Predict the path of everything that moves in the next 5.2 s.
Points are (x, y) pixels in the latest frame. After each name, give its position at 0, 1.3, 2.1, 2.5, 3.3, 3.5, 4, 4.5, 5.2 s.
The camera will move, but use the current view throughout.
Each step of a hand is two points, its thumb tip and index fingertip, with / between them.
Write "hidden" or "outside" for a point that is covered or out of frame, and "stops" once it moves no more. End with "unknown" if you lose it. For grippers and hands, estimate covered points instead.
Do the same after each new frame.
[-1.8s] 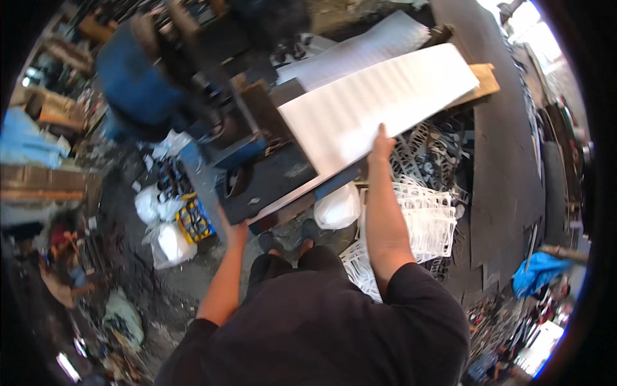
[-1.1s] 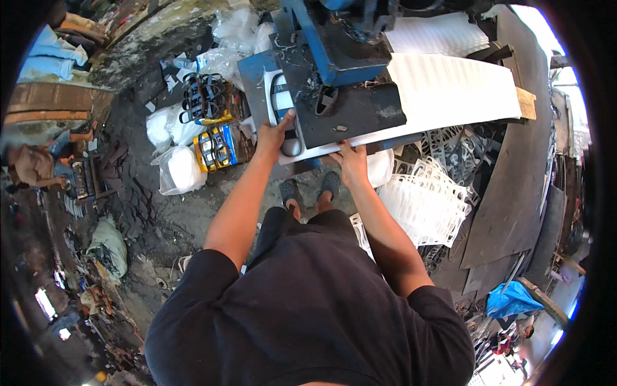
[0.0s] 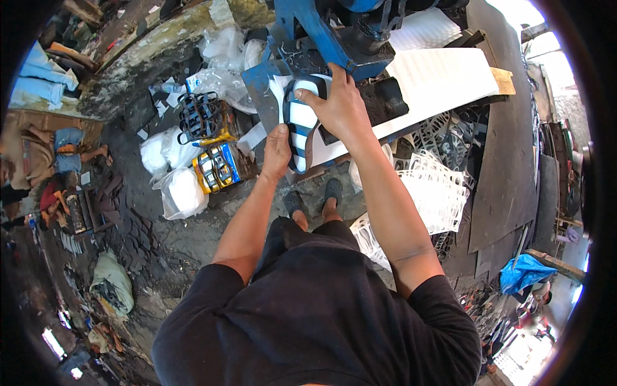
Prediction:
blue sole-shaped cutting die: (301, 121) (366, 186) (358, 189) (357, 185) (352, 180) (362, 183) (419, 173) (327, 141) (300, 128)
white foam sole cutouts: (303, 116) (382, 181) (379, 173) (379, 172) (382, 163) hidden hidden hidden hidden
left hand: (283, 124)/(297, 130) (376, 199)/(371, 166) (370, 186)/(359, 174) (369, 184)/(360, 170) (365, 177)/(353, 161) (381, 187)/(364, 168) (291, 135)/(286, 127) (298, 129)/(300, 129) (290, 146)/(289, 144)
right hand: (304, 92)/(334, 67) (385, 178)/(385, 173) (387, 164)/(388, 160) (391, 166)/(398, 162) (387, 167)/(390, 163) (382, 192)/(371, 205) (421, 183)/(424, 168) (330, 192)/(341, 152) (293, 163)/(306, 139)

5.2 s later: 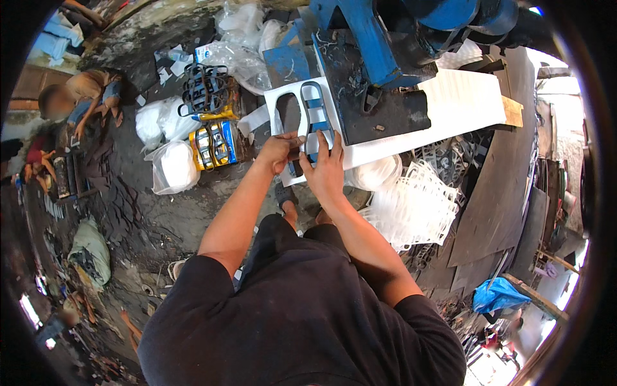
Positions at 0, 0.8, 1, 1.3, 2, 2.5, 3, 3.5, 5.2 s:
long white foam sheet stack: (434, 108) (436, 105) (438, 112) (432, 96) (435, 101) (431, 101) (434, 103) (434, 102) (459, 90)
blue sole-shaped cutting die: (316, 121) (312, 128) (312, 128) (308, 142) (337, 131) (336, 121) (338, 120) (341, 120) hidden
left hand: (303, 138)/(301, 135) (297, 138)/(300, 135) (295, 137)/(298, 134) (309, 125)/(310, 119) (318, 76)/(318, 70) (322, 84)/(323, 70) (324, 78)/(322, 69) (324, 69)/(323, 66) (320, 56)/(342, 72)
right hand: (305, 156)/(323, 133) (375, 158)/(382, 158) (422, 134)/(414, 140) (432, 121)/(424, 126) (360, 153)/(358, 145) (331, 159)/(338, 154) (334, 149)/(351, 150) (358, 160)/(363, 153) (379, 138)/(375, 135)

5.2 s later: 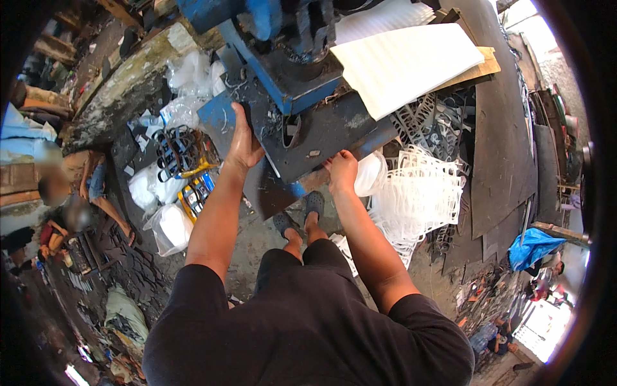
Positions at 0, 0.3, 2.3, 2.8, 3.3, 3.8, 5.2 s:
long white foam sheet stack: (386, 75) (386, 75) (386, 75) (386, 75) (385, 97) (374, 98) (377, 91)
blue sole-shaped cutting die: hidden hidden hidden hidden (291, 181) (265, 170) (261, 176)
left hand: (235, 103)/(270, 104) (229, 110)/(251, 109) (416, 182)/(418, 138) (285, 179)/(282, 162) (268, 161)/(265, 155) (253, 151)/(261, 155) (235, 150)/(222, 146)

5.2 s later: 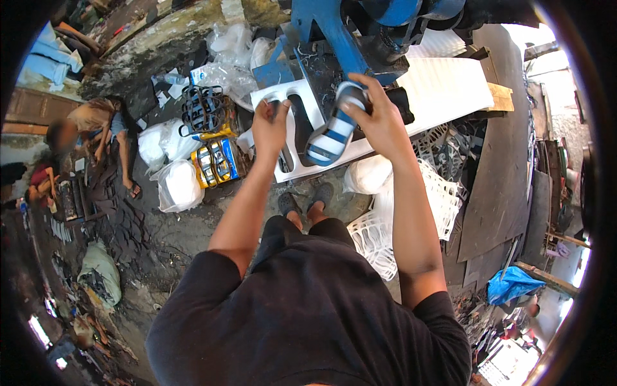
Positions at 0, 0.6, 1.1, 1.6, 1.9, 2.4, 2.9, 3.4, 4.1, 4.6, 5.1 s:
long white foam sheet stack: (422, 95) (427, 112) (427, 112) (427, 112) (427, 112) (415, 96) (419, 97) (420, 99) (423, 96) (411, 93) (418, 96)
blue sole-shaped cutting die: (337, 124) (371, 189) (357, 199) (346, 198) (378, 185) (427, 180) (338, 147) (308, 126) (306, 129) (299, 143) (314, 130)
white foam sole cutouts: (335, 129) (379, 187) (384, 165) (376, 168) hidden hidden hidden hidden hidden hidden hidden
left hand: (297, 107)/(281, 102) (375, 203)/(378, 172) (366, 209)/(360, 186) (355, 205)/(347, 184) (389, 193)/(371, 175) (310, 121)/(308, 122) (295, 130)/(296, 131) (296, 133)/(297, 131) (292, 134)/(293, 130) (300, 118)/(303, 115) (298, 84)/(297, 80)
right hand: (348, 106)/(354, 85) (385, 181)/(381, 178) (392, 166)/(399, 160) (383, 164)/(391, 162) (390, 192)/(376, 195) (431, 179)/(430, 171) (332, 177)/(346, 147) (305, 150)/(311, 128) (340, 162)/(353, 157) (391, 127)/(391, 131) (348, 153)/(346, 148)

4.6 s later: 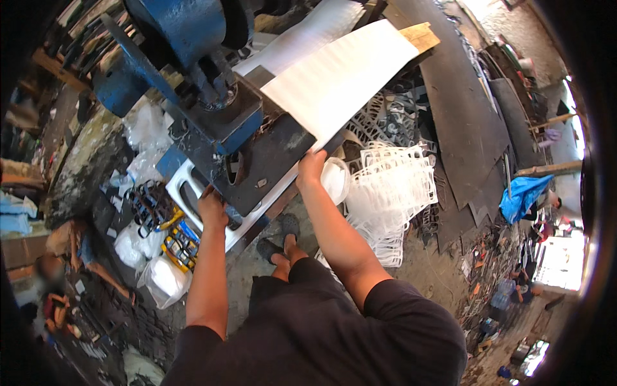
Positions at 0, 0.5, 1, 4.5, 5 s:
blue sole-shaped cutting die: (229, 212) (235, 193) (242, 173) hidden hidden
left hand: (218, 189)/(219, 184) (201, 157)/(198, 153) (209, 150)/(209, 146) (380, 109)/(370, 63) (247, 214)/(239, 204)
right hand: (309, 147)/(313, 149) (274, 203)/(271, 197) (277, 198)/(273, 194) unknown

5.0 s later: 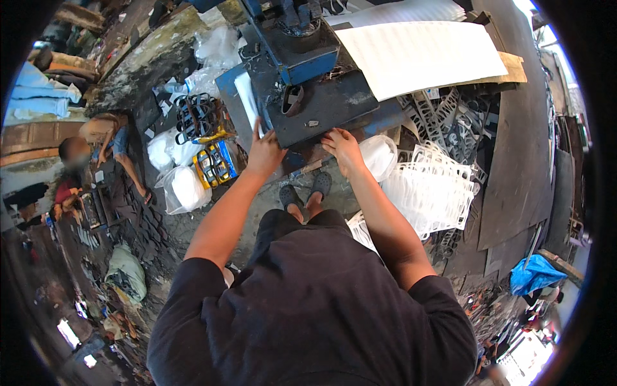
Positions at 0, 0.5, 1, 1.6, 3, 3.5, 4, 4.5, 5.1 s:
long white foam sheet stack: (400, 60) (382, 78) (368, 77) (371, 70) (387, 83) (387, 83) (387, 83) (400, 69) (398, 70)
blue sole-shaped cutting die: hidden (290, 134) (266, 132) (248, 131) (346, 181) (326, 189) (368, 173) (366, 184) (258, 122)
white foam sole cutouts: hidden hidden (269, 135) (250, 123) (382, 166) (381, 157) hidden hidden hidden
left hand: (288, 149)/(284, 137) (282, 126)/(274, 129) (258, 116)/(267, 132) (231, 115)/(259, 117) (353, 195)/(343, 163) (335, 202)/(320, 175) (336, 189)/(320, 166) (278, 120)/(277, 118) (261, 137)/(265, 134)
right hand: (331, 129)/(329, 130) (321, 143)/(317, 147) (304, 153)/(301, 155) (246, 102)/(261, 83) (390, 167)/(400, 157) (393, 157)/(396, 153) (389, 177)/(368, 172) (372, 205)/(368, 187) (257, 157)/(263, 130)

